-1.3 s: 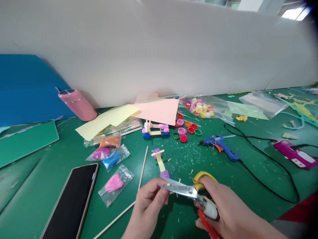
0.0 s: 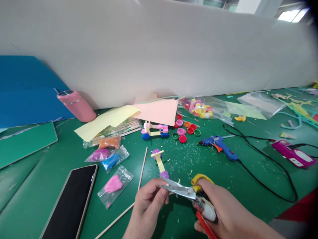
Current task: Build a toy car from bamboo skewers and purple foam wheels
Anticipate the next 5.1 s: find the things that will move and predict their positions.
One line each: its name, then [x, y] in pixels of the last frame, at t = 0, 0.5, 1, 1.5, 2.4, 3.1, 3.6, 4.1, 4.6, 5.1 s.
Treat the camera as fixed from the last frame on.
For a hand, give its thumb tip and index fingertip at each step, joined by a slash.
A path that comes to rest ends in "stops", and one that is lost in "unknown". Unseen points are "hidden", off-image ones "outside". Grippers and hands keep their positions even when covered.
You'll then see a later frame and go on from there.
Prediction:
right hand: [201, 224]/[198, 200] [200, 224]/[199, 200] [201, 224]/[198, 199] [197, 222]/[199, 202] [196, 218]/[200, 200] [195, 220]/[199, 202] [194, 222]/[198, 203] stops

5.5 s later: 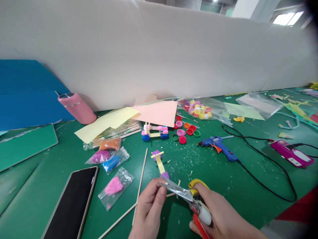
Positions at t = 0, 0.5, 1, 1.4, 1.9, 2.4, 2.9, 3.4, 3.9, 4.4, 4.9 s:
scissors with red and yellow handles: [195, 201] [195, 204] [197, 207] [197, 208] [197, 206] [196, 203] [198, 204] [198, 203] stops
left hand: [166, 187]/[171, 191] [166, 189]/[171, 194] [167, 191]/[172, 196] [167, 192]/[171, 196] [166, 189]/[171, 196] [167, 190]/[171, 199] [165, 187]/[170, 193] [165, 187]/[170, 195] stops
right hand: [194, 226]/[197, 205] [192, 226]/[197, 206] [195, 233]/[197, 211] [195, 227]/[194, 209] [197, 220]/[195, 207] [196, 213]/[196, 206] [198, 225]/[201, 207] [197, 226]/[201, 207] [199, 222]/[202, 205] [195, 223]/[198, 202] [195, 217]/[195, 191]

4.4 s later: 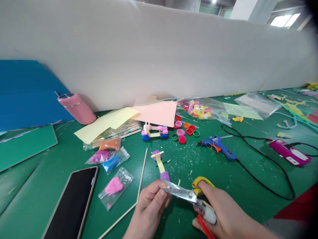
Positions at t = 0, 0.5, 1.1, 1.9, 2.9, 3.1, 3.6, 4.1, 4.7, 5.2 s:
scissors with red and yellow handles: [198, 202] [197, 200] [198, 202] [197, 200] [199, 202] [199, 202] [197, 192] [198, 199] [198, 201] [198, 202]
right hand: [195, 221]/[198, 201] [195, 216]/[195, 190] [196, 223]/[200, 206] [194, 216]/[196, 197] [197, 221]/[200, 204] [196, 223]/[201, 205] [192, 209]/[198, 199] [196, 220]/[199, 199] [196, 220]/[200, 203] [196, 225]/[199, 204]

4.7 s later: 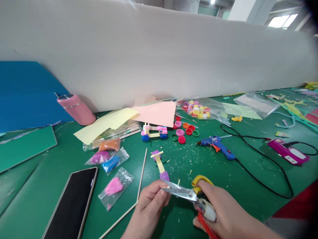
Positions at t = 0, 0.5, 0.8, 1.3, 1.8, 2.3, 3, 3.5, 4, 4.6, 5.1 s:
scissors with red and yellow handles: [198, 200] [198, 202] [199, 203] [197, 203] [196, 202] [197, 202] [197, 204] [202, 185] [218, 168] stops
short bamboo skewer piece: [167, 188] [167, 188] [168, 188] [167, 188] [166, 188] [167, 188] [167, 190] [170, 193] [160, 178] [150, 169] [167, 173]
short bamboo skewer piece: [174, 194] [174, 194] [174, 194] [174, 194] [174, 194] [174, 194] [174, 194] [174, 194] [174, 194] [169, 203] [162, 178]
left hand: [166, 188]/[171, 197] [165, 189]/[171, 197] [167, 189]/[173, 198] [165, 188]/[172, 197] [165, 189]/[171, 195] [165, 189]/[172, 196] [166, 190]/[172, 196] [169, 191]/[176, 202] [160, 178]/[167, 173] [150, 171]/[153, 178] [166, 179]/[168, 185]
right hand: [196, 220]/[200, 203] [195, 224]/[198, 204] [196, 223]/[199, 206] [195, 223]/[199, 205] [195, 222]/[198, 206] [195, 221]/[199, 205] [194, 215]/[194, 200] [197, 195]/[202, 190] [226, 180]/[228, 167] [168, 200]/[171, 200] [177, 205]/[169, 205]

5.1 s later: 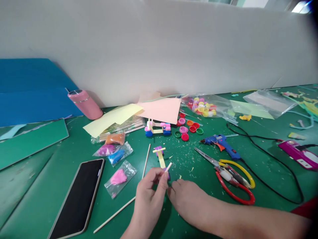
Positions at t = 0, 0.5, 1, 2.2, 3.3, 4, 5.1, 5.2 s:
short bamboo skewer piece: [168, 168] [166, 161] [152, 162] [149, 161] [173, 173] stops
short bamboo skewer piece: [163, 172] [158, 153] [154, 139] hidden [173, 171] [174, 177] [173, 173] [173, 173]
left hand: [167, 174]/[168, 180] [167, 166]/[170, 172] [153, 168]/[156, 172] [150, 168]/[152, 170] [175, 178]/[177, 187] [174, 177]/[178, 186] [176, 181]/[178, 186] [175, 181]/[179, 186]
right hand: [178, 200]/[169, 199] [182, 166]/[182, 168] [173, 150]/[168, 147] [162, 143]/[162, 137] [172, 172]/[175, 178] [170, 170]/[176, 178] [171, 173]/[174, 180] [172, 174]/[174, 180]

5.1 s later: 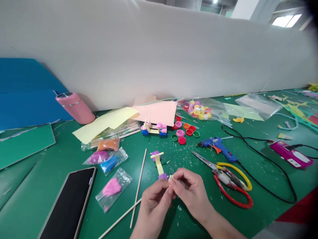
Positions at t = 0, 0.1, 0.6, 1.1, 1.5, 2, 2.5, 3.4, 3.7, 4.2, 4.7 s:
short bamboo skewer piece: [170, 181] [171, 181] [172, 181] [173, 182] [180, 188] [182, 191] [174, 186] [178, 197] [176, 194] [175, 192] [177, 194]
short bamboo skewer piece: [172, 181] [172, 180] [173, 179] [175, 181] [182, 189] [192, 189] [187, 199] stops
left hand: [175, 189]/[177, 194] [174, 189]/[178, 194] [176, 187]/[179, 196] [177, 187]/[180, 198] [187, 199]/[189, 206] [185, 194]/[185, 203] [176, 191]/[179, 203] [179, 192]/[178, 197] [175, 191]/[175, 198] [175, 189]/[174, 198] [176, 187]/[175, 195]
right hand: [170, 180]/[173, 188] [170, 181]/[173, 188] [170, 178]/[176, 187] [171, 177]/[177, 186] [180, 190]/[182, 197] [188, 180]/[193, 191] [184, 184]/[185, 189] [171, 186]/[173, 197] [171, 181]/[166, 182] [179, 179]/[175, 180] [172, 180]/[175, 190]

